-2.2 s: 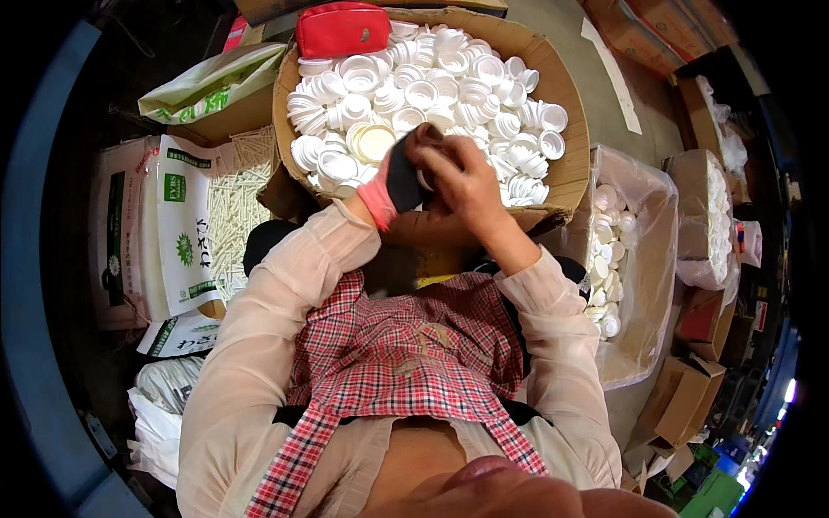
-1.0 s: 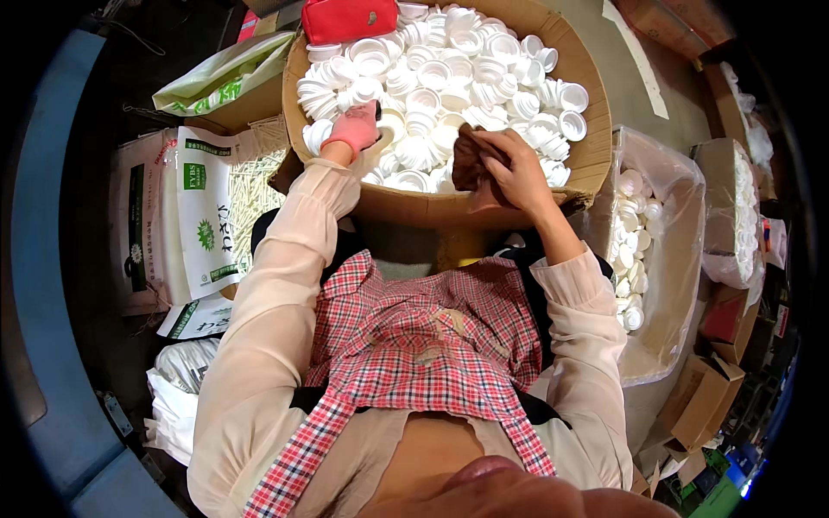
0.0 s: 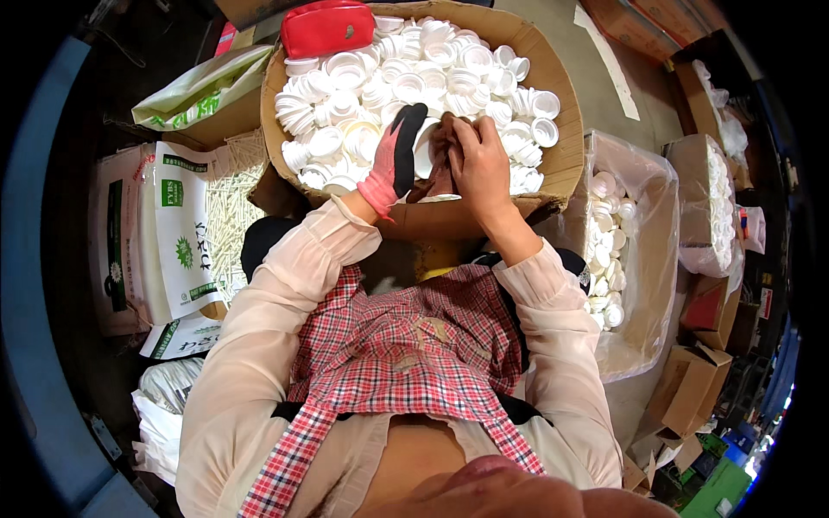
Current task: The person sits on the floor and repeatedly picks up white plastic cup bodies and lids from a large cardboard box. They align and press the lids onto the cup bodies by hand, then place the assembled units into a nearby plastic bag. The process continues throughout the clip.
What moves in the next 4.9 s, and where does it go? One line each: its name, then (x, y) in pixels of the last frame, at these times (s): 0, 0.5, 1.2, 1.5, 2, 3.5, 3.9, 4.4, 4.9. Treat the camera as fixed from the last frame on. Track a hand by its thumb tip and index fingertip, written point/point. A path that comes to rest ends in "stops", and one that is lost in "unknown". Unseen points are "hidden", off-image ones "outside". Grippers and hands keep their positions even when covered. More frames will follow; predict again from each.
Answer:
brown cloth: (440, 162) (481, 177) (435, 154) (415, 140) (402, 165) (406, 184) stops
shallow cream plastic lid: hidden hidden hidden (387, 130) hidden (414, 120) (412, 124) (416, 130) (410, 135)
ribbed white plastic cup body: hidden hidden hidden hidden hidden (469, 121) (457, 126) (455, 133) (425, 138)
left hand: (431, 135)/(433, 125) (373, 125)/(365, 113) (371, 96)/(353, 82) (394, 129)/(404, 106) (407, 140)/(417, 129) (389, 99)/(426, 88) (395, 119)/(422, 102) (438, 160)/(429, 103) (411, 128)/(434, 100)
right hand: (453, 149)/(448, 127) (487, 172)/(480, 154) (451, 146)/(442, 120) (431, 147)/(422, 118) (414, 159)/(397, 137) (480, 151)/(478, 88) (460, 161)/(467, 113) (461, 163)/(473, 114) (440, 168)/(441, 124)

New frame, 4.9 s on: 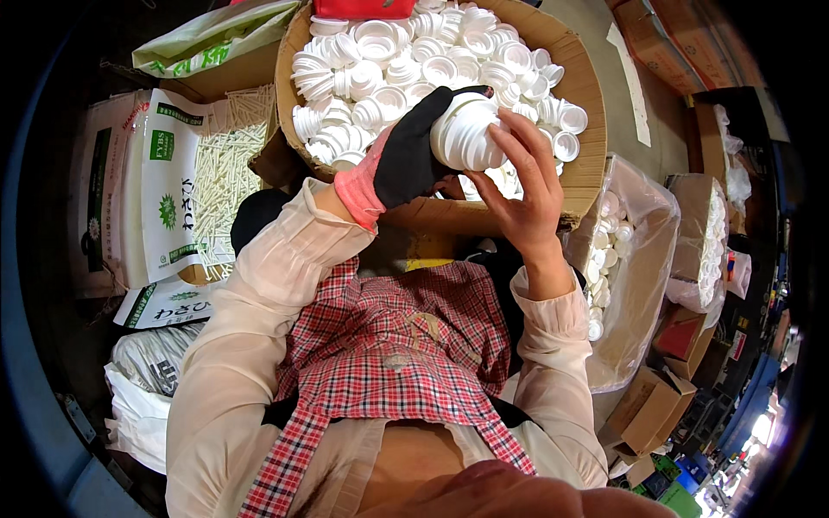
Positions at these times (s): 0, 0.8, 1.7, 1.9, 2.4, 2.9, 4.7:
shallow cream plastic lid: (456, 129) (498, 158) (606, 279) (565, 288) hidden hidden hidden
ribbed white plastic cup body: (471, 136) (494, 159) (606, 279) (565, 288) hidden hidden hidden
shallow cream plastic lid: hidden hidden (454, 133) (454, 133) (454, 133) (433, 119) (442, 106)
left hand: (461, 123)/(488, 97) (506, 181)/(510, 128) (448, 124)/(463, 111) (436, 121)/(448, 113) (429, 96)/(444, 94) (393, 74)/(433, 87) (465, 135)/(477, 82)
right hand: (476, 169)/(495, 126) (562, 126)/(501, 128) (605, 275)/(610, 278) (566, 286)/(565, 295) (551, 175)/(560, 160) (473, 112)/(485, 92) (496, 186)/(530, 111)

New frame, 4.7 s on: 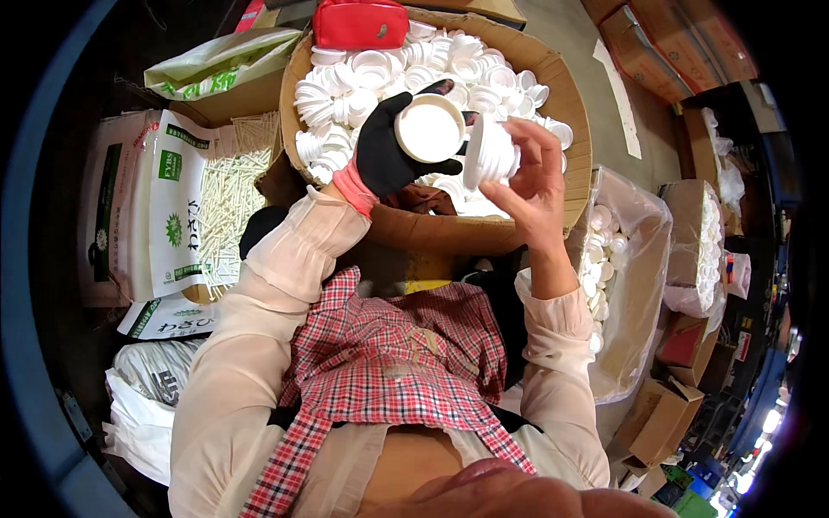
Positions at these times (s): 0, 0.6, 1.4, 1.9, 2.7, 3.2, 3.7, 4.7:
shallow cream plastic lid: (430, 128) (443, 144) (459, 159) (474, 165) hidden hidden hidden hidden
ribbed white plastic cup body: (491, 153) (453, 147) (456, 159) (497, 171) hidden hidden hidden hidden
left hand: (450, 153)/(459, 103) (458, 169)/(460, 113) (468, 176)/(473, 117) (448, 148)/(460, 111) (412, 131)/(426, 126) (384, 97)/(403, 99) (350, 86)/(407, 88) (374, 81)/(443, 89)
right hand: (477, 194)/(504, 124) (447, 174)/(476, 126) (513, 118)/(469, 123) (510, 196)/(519, 149) (589, 276)/(596, 283) (444, 177)/(441, 167) (462, 185)/(465, 172) (510, 158)/(503, 117)

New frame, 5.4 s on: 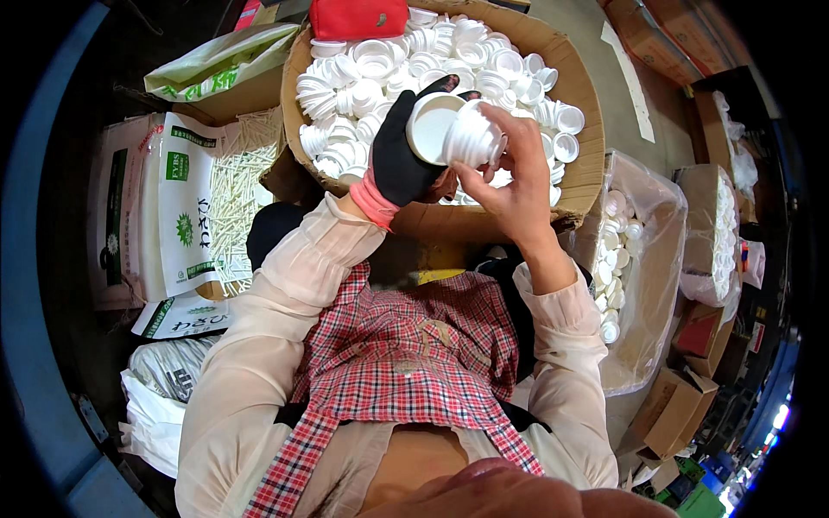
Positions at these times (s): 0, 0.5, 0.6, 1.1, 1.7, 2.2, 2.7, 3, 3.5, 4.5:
shallow cream plastic lid: (438, 128) (440, 131) (441, 131) (454, 135) (451, 141) (593, 256) hidden hidden hidden hidden
ribbed white plastic cup body: (474, 137) (452, 135) (453, 136) (450, 137) (451, 141) (593, 256) hidden hidden hidden hidden
shallow cream plastic lid: hidden hidden hidden hidden hidden (502, 134) (502, 134) (502, 134) (502, 134) (402, 104)
left hand: (462, 143)/(450, 91) (459, 161)/(455, 94) (457, 154)/(455, 93) (456, 147)/(461, 95) (436, 134)/(450, 88) (448, 135)/(460, 127) (444, 164)/(457, 147) (451, 163)/(468, 151) (438, 141)/(449, 128) (353, 71)/(420, 75)
right hand: (462, 168)/(485, 109) (453, 172)/(462, 114) (453, 172)/(462, 114) (497, 128)/(485, 103) (459, 161)/(455, 121) (589, 257)/(595, 262) (571, 237)/(592, 250) (587, 253)/(590, 248) (611, 239)/(618, 231) (485, 169)/(480, 147)

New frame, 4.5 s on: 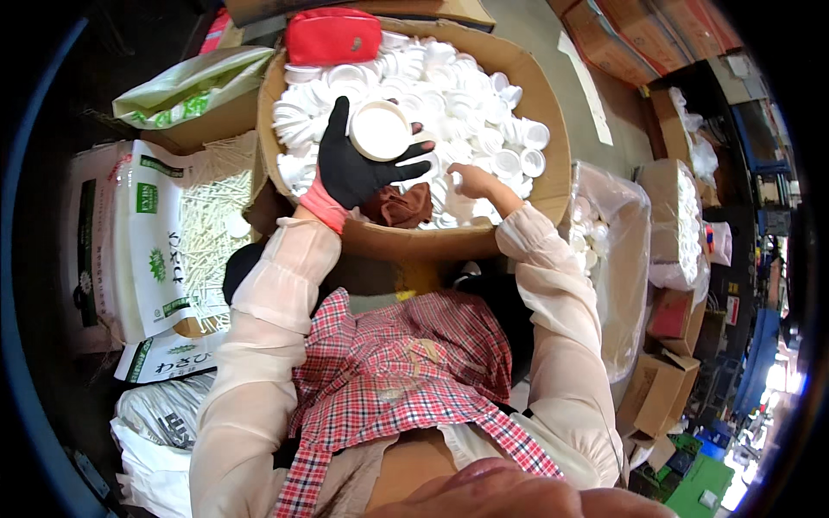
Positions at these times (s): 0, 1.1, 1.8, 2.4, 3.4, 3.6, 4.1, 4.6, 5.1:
shallow cream plastic lid: (380, 131) (405, 149) (430, 136) (394, 135) (422, 154) (428, 155) (430, 155) (438, 166) (584, 267)
ribbed white plastic cup body: hidden (456, 188) (446, 196) (500, 150) (440, 161) (444, 161) (437, 159) (450, 169) (593, 270)
left hand: (341, 99)/(406, 104) (422, 159)/(425, 122) (422, 146)/(417, 97) (353, 103)/(414, 93) (427, 156)/(437, 127) (439, 170)/(446, 130) (447, 179)/(445, 135) (437, 199)/(434, 155) (445, 190)/(448, 176)
right hand: (457, 190)/(451, 168) (474, 210)/(449, 182) (462, 222)/(441, 183) (533, 164)/(511, 120) (455, 196)/(453, 154) (459, 198)/(452, 156) (453, 200)/(463, 145) (481, 134)/(453, 139) (602, 276)/(598, 271)

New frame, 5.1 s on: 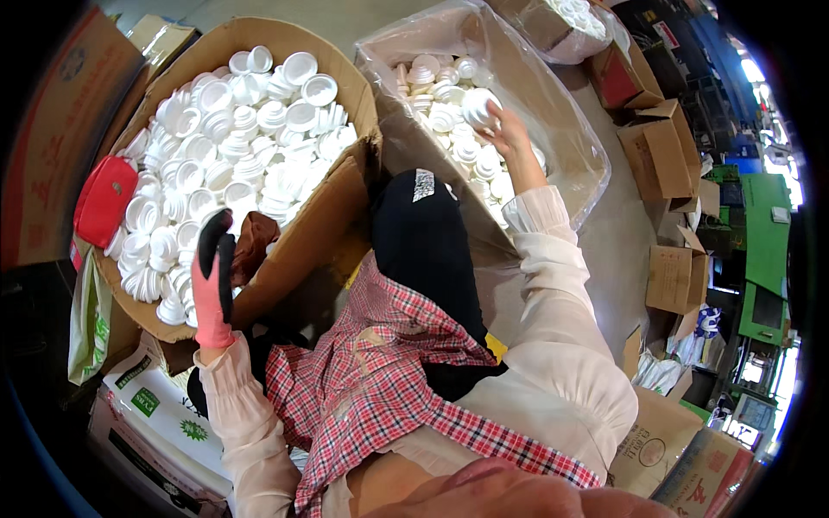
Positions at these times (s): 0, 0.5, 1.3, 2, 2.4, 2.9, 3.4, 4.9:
brown cloth: (254, 243) (254, 243) (254, 243) (254, 243) (286, 234) (287, 239) (246, 213) (285, 226)
round white plastic lid: (203, 357) (203, 357) (203, 357) hidden hidden (119, 344) (123, 294) hidden
shallow cream plastic lid: hidden hidden (159, 293) (159, 293) (157, 288) (123, 330) (127, 285) hidden
left hand: (229, 237)/(230, 214) (274, 252)/(266, 231) (170, 435)/(168, 430) (219, 331)/(200, 327) (170, 278)/(151, 290) (130, 334)/(122, 320) (108, 280)/(123, 254) (191, 270)/(172, 268)
right hand: (493, 107)/(487, 105) (500, 145)/(502, 152) (269, 232)/(253, 224) (256, 250)/(252, 246) (257, 261)/(251, 259) (267, 271)/(237, 254) (222, 215)/(214, 216) (275, 211)/(269, 209)

